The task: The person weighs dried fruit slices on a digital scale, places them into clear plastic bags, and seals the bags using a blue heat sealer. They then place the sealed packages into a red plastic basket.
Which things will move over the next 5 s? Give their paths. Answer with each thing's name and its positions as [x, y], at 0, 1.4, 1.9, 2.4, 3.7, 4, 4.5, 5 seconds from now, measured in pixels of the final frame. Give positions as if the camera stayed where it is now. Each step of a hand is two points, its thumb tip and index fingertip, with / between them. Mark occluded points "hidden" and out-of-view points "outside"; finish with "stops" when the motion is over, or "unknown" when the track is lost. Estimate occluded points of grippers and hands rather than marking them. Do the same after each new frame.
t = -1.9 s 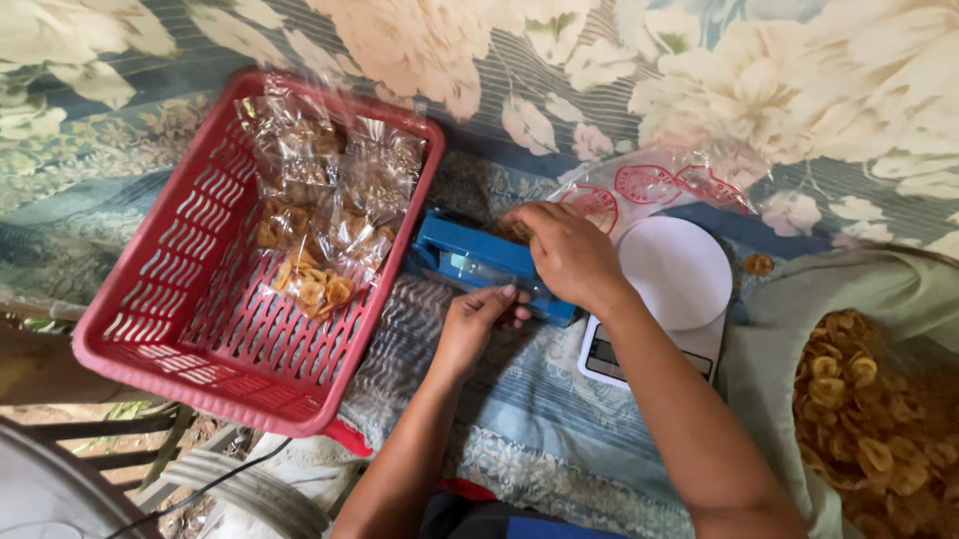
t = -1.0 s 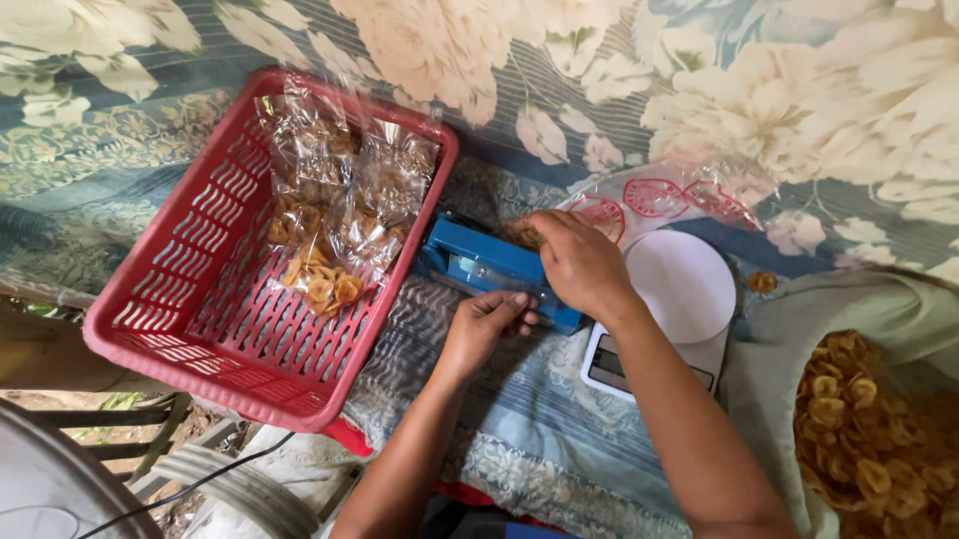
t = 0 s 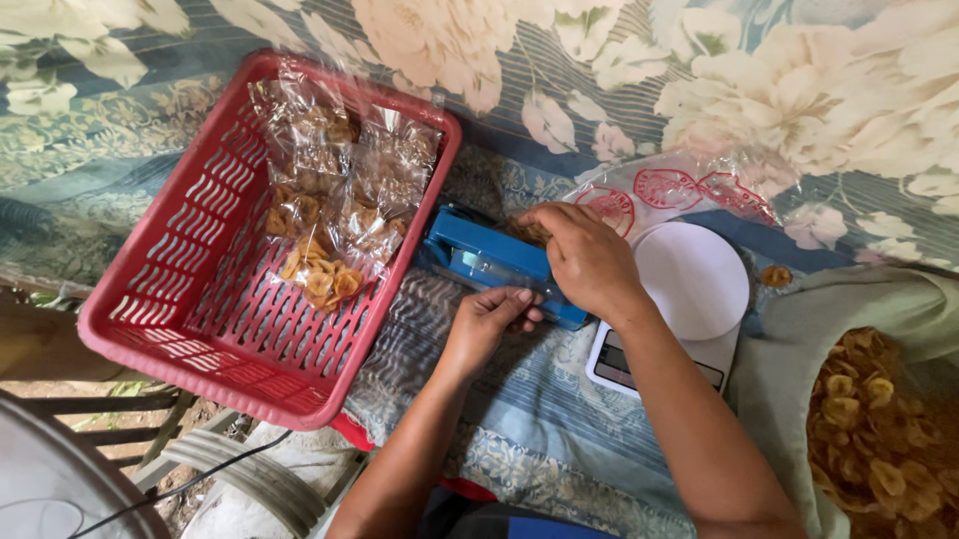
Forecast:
right hand: [555, 241]/[528, 219] [555, 239]/[528, 203] [553, 233]/[529, 204] [554, 215]/[540, 194] [545, 227]/[529, 210] [547, 232]/[529, 212] [550, 239]/[526, 216] [552, 244]/[526, 214]

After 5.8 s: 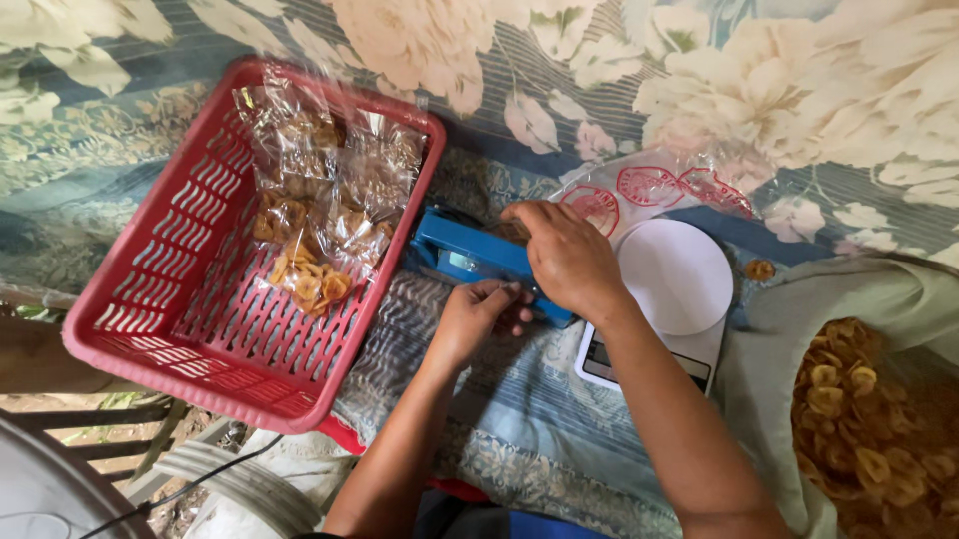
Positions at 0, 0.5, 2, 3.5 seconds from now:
right hand: [536, 241]/[511, 215] [538, 240]/[514, 217] [537, 240]/[515, 222] [608, 190]/[594, 167]

